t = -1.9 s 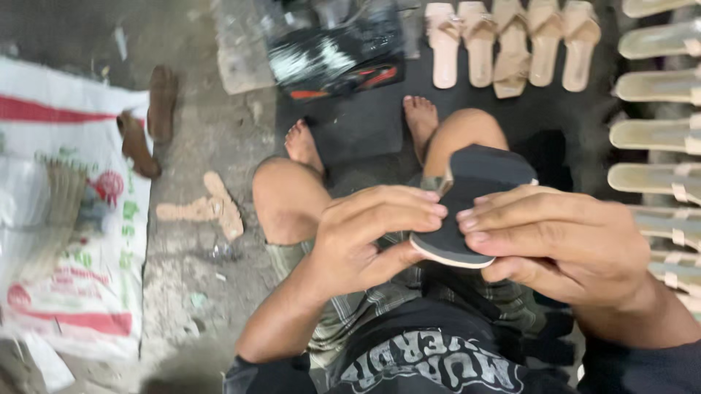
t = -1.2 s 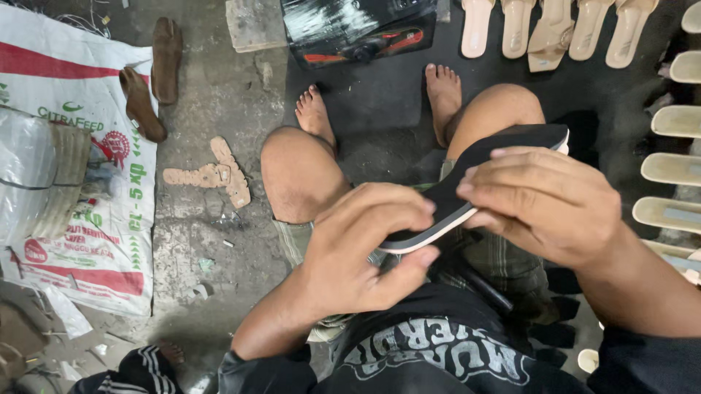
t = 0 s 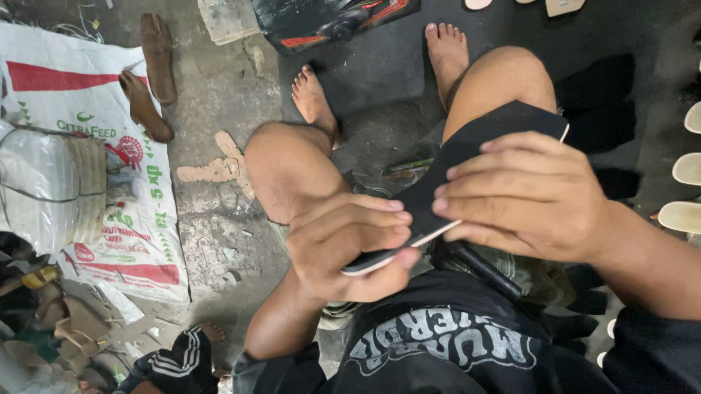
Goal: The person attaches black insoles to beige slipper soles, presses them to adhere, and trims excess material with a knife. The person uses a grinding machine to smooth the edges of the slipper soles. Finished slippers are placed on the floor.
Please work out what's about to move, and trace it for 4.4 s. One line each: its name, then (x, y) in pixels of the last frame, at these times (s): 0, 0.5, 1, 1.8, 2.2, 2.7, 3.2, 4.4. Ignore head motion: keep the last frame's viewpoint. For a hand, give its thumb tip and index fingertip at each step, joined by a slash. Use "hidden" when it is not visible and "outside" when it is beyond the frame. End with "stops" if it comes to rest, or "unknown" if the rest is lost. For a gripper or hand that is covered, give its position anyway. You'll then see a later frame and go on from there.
beige slipper with black sole: (451, 186) (441, 184) (441, 99) (434, 178) (411, 182) (381, 239) (393, 238) (395, 235)
black-handled hammer: (480, 268) (480, 268) (480, 268) (480, 268) (480, 268) (478, 262) (482, 263) (445, 183)
left hand: (414, 242)/(393, 227) (411, 257)/(384, 217) (432, 204)/(419, 168) (404, 166)/(418, 149) (377, 220)/(323, 136) (397, 258)/(345, 166) (408, 261)/(374, 172) (400, 238)/(377, 160)
right hand: (450, 229)/(443, 201) (473, 211)/(465, 197) (470, 148)/(464, 117) (479, 171)/(482, 162) (459, 206)/(458, 185) (484, 278)/(472, 241) (456, 278)/(454, 264) (413, 205)/(411, 190)

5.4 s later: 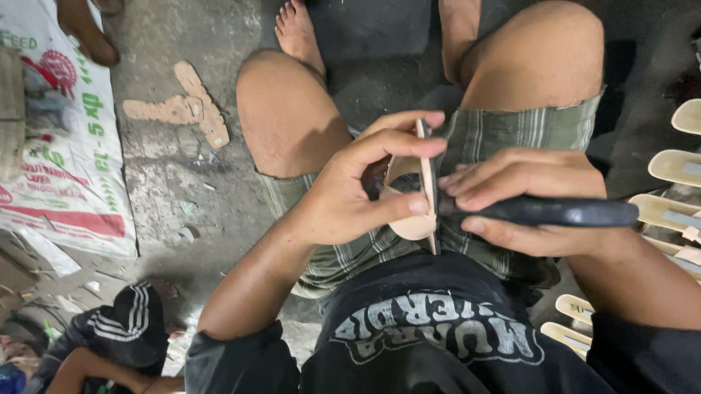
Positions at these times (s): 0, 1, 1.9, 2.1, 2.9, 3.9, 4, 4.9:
beige slipper with black sole: (418, 192) (427, 188) (410, 233) (417, 227) (410, 202) (411, 205) (405, 206) (418, 213)
black-handled hammer: (537, 211) (563, 227) (495, 238) (518, 239) (507, 263) (518, 265) (518, 274) (524, 260)
left hand: (428, 210)/(434, 158) (445, 237)/(466, 123) (423, 263)/(441, 223) (433, 245)/(437, 186) (419, 264)/(415, 179) (424, 280)/(423, 189) (400, 257)/(411, 190) (424, 269)/(433, 223)
right hand: (468, 228)/(466, 206) (489, 237)/(494, 215) (459, 260)/(451, 249) (460, 260)/(456, 232) (466, 273)/(464, 258) (462, 277)/(462, 260) (469, 291)/(468, 273) (471, 280)/(466, 260)

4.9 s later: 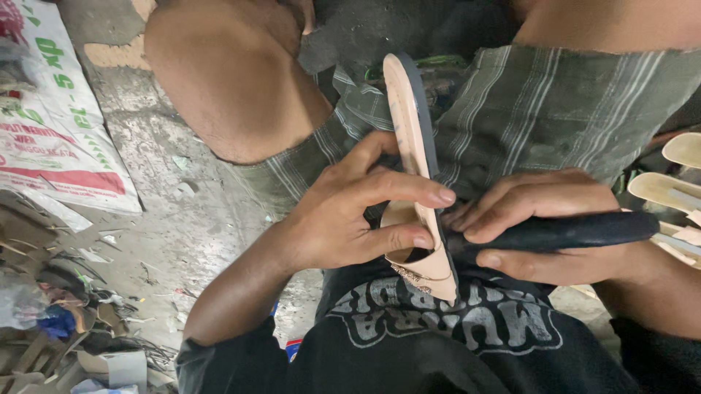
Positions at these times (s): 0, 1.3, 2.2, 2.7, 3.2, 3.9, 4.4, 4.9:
beige slipper with black sole: (421, 181) outside outside outside stops
black-handled hammer: (550, 232) (623, 171) stops
left hand: (426, 251)/(438, 197) outside outside outside outside outside outside unknown
right hand: (482, 257)/(478, 236) outside outside outside outside outside outside unknown

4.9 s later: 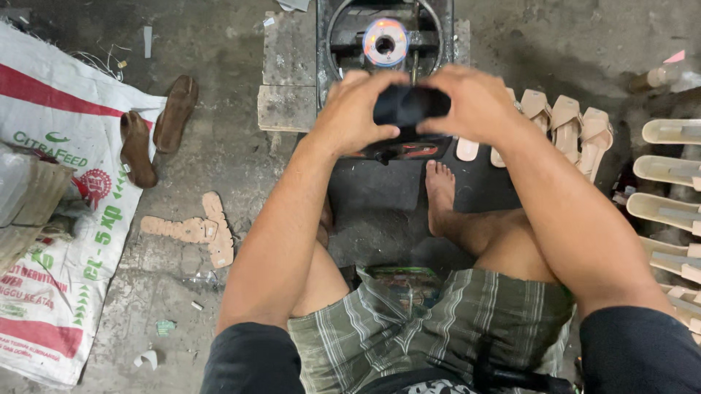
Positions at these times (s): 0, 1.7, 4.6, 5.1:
beige slipper with grey shank strip: hidden hidden outside (512, 165)
black rubber sole: (407, 105) (376, 92) (518, 289) (518, 289)
left hand: (396, 139)/(405, 80) (353, 120)/(336, 91) (533, 195)/(532, 175) (522, 277)/(525, 191)

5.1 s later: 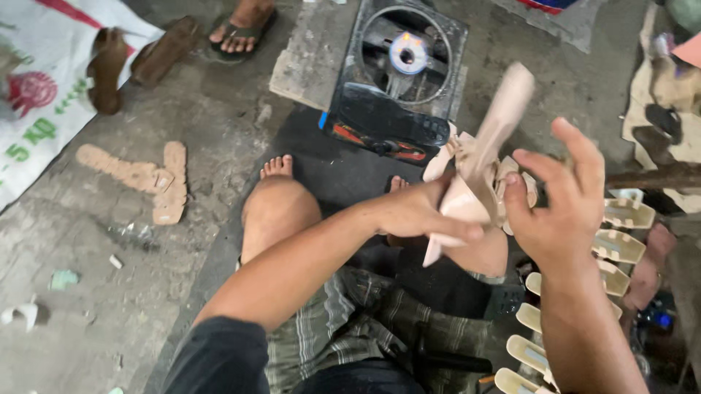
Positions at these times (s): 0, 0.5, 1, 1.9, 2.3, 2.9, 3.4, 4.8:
beige slipper with grey shank strip: (480, 164) (437, 66) (441, 79) (449, 102) (434, 132) (407, 235) (398, 317) (388, 327)
black rubber sole: (444, 287) (444, 287) (444, 287) (444, 287) (450, 270) (440, 348) (432, 367) (404, 367)
left hand: (473, 240)/(480, 191) (438, 166)/(401, 112) (435, 171)/(409, 141) (435, 99)/(376, 61) (432, 109)/(420, 72) (417, 208)/(399, 138) (373, 295)/(399, 263) (404, 319)/(410, 285)
right hand: (503, 182)/(510, 167) (449, 86)/(458, 78) unknown

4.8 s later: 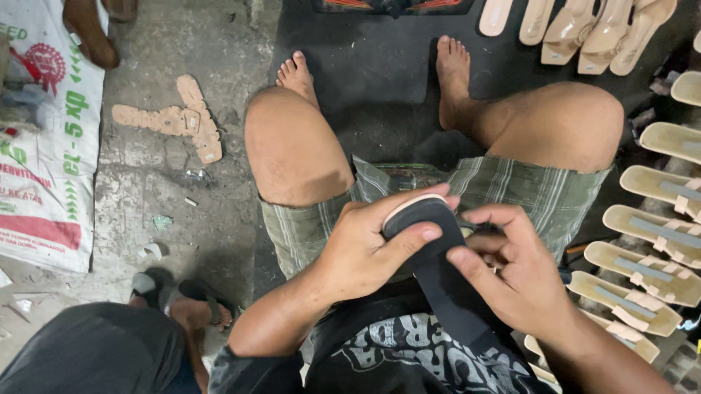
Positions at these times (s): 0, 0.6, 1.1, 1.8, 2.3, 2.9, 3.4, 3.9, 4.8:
beige slipper with grey shank strip: (422, 235) (481, 199) (471, 196) (487, 189) (496, 202) (430, 187) (465, 218) (452, 210) (487, 218)
black rubber sole: (447, 274) (503, 223) (498, 220) (492, 219) (491, 234) (418, 199) (468, 202) (444, 192) (467, 208)
left hand: (432, 231)/(440, 186) (430, 288)/(434, 231) (480, 248)/(470, 221) (460, 216)/(456, 188) (478, 210)/(471, 190) (342, 157)/(323, 138) (454, 240)/(461, 197) (454, 231)/(473, 202) (477, 225)/(487, 205)
right hand: (460, 264)/(470, 227) (553, 203)/(576, 178) (517, 204)/(553, 178) (527, 193)/(544, 185) (520, 204)/(544, 187) (517, 293)/(526, 200) (495, 229)/(505, 211) (478, 222)/(489, 208) (536, 247)/(539, 228)

